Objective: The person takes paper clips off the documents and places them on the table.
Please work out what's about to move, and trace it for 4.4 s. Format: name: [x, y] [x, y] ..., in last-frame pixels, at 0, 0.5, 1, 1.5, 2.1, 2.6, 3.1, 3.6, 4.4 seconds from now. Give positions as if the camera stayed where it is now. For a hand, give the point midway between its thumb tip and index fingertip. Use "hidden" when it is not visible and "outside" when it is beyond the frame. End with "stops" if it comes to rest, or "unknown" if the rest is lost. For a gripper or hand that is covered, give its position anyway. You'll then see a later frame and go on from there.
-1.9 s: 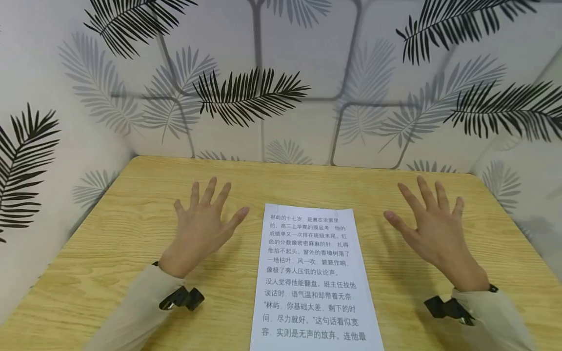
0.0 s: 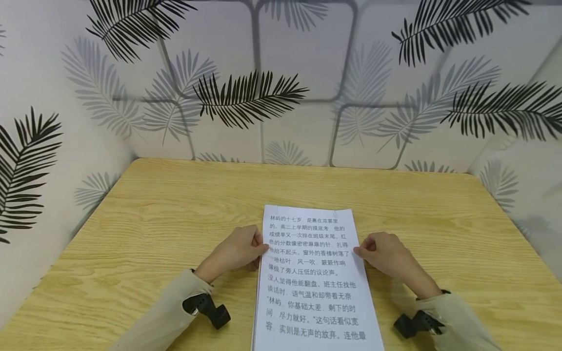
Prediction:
stack of printed white paper: [313, 276] [313, 278] [314, 277] [313, 265] [313, 249] [316, 246] [318, 249] stops
small metal paper clip: hidden hidden hidden [344, 193] [351, 170] [355, 165] stops
left hand: [268, 242] [266, 233] [271, 231] [269, 219] [265, 199] stops
right hand: [353, 245] [353, 245] [353, 241] [354, 227] [361, 211] [367, 207] [368, 209] stops

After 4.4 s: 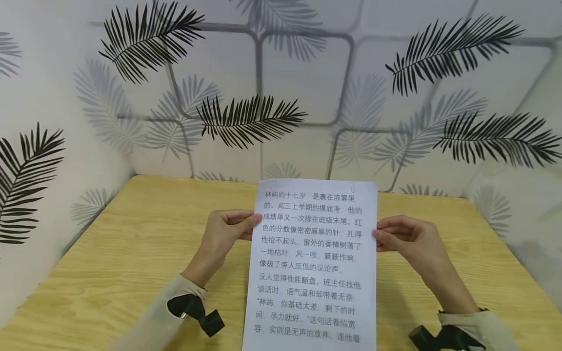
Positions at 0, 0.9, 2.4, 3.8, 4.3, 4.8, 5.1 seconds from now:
small metal paper clip: [353, 187] [360, 190] [367, 191] [392, 203] [397, 217] [391, 243] [391, 257]
right hand: [369, 227] [359, 189] [360, 191] [388, 202] [390, 214] [384, 236] [383, 249]

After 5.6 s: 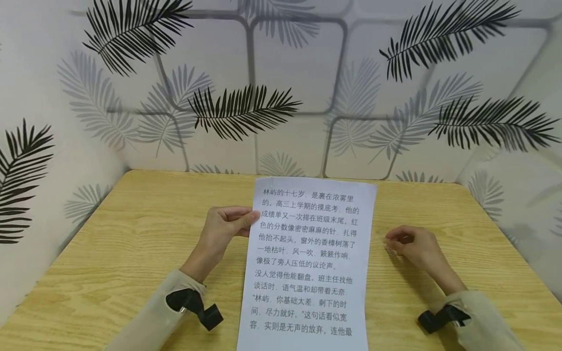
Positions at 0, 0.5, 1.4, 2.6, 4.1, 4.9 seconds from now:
right hand: [379, 235] [381, 228] [378, 209] [350, 159] [273, 186] [276, 183]

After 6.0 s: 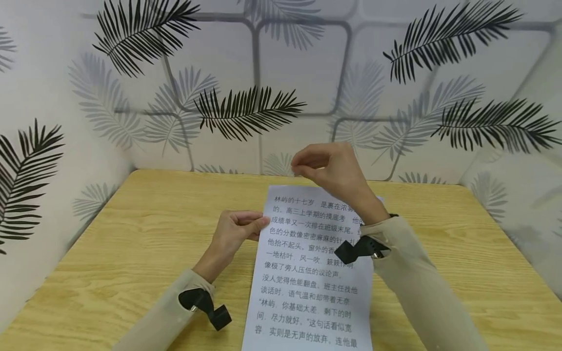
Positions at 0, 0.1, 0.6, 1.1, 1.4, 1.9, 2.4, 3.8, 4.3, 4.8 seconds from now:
small metal paper clip: [293, 173] [301, 171] [355, 170] [389, 194] [384, 223] [383, 245] stops
left hand: [271, 215] [271, 216] [269, 213] [265, 211] [265, 211] [265, 210] [265, 210] [268, 221] [269, 227] [267, 230]
right hand: [293, 170] [300, 168] [352, 166] [383, 189] [379, 214] [377, 234] [370, 224] [351, 236] [348, 242] [348, 244]

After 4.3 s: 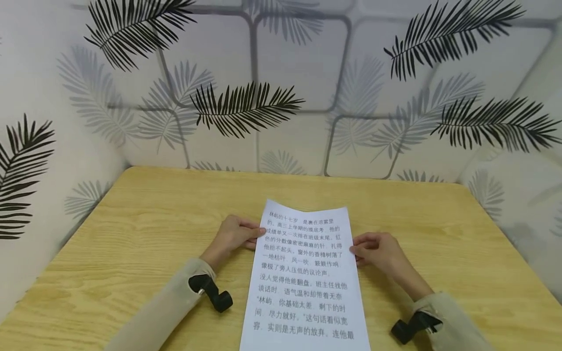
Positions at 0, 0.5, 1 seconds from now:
left hand: [267, 226] [265, 229] [247, 210]
right hand: [347, 241] [346, 243] [367, 221]

